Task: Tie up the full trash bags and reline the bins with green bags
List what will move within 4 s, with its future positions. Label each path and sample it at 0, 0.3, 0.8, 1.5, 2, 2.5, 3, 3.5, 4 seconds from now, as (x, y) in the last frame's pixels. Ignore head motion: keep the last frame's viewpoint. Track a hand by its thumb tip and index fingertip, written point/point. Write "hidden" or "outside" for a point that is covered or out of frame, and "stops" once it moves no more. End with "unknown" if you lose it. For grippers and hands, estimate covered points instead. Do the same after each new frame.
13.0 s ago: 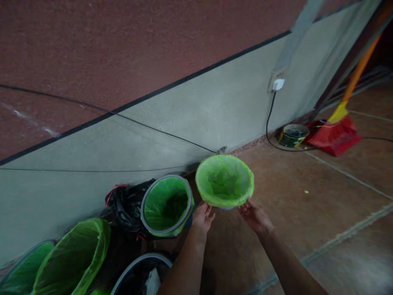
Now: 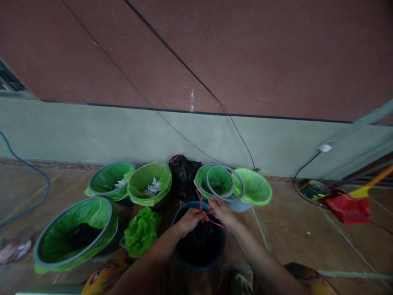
left hand: (207, 213)/(208, 222) (204, 214)/(206, 218) (204, 222)/(210, 221) (195, 216)/(195, 221) (203, 211)/(201, 217) (206, 219)/(206, 223) (205, 219)/(206, 218) (201, 221)/(209, 220) (199, 218)/(201, 220)

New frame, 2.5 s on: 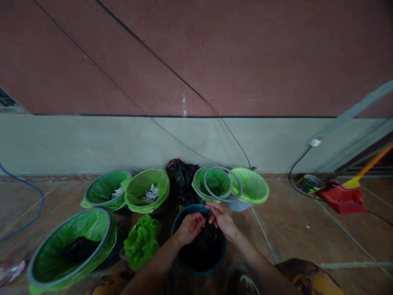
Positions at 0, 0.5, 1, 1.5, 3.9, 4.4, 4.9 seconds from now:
black trash bag with red drawstring: (203, 244) (201, 244) (202, 246) (201, 246) (175, 164) (178, 180) (181, 180)
left hand: (205, 222)/(205, 227) (204, 222)/(206, 221) (201, 225)/(208, 223) (199, 221)/(201, 224) (164, 196)/(161, 188) (173, 194)/(172, 185) (181, 198)/(177, 190)

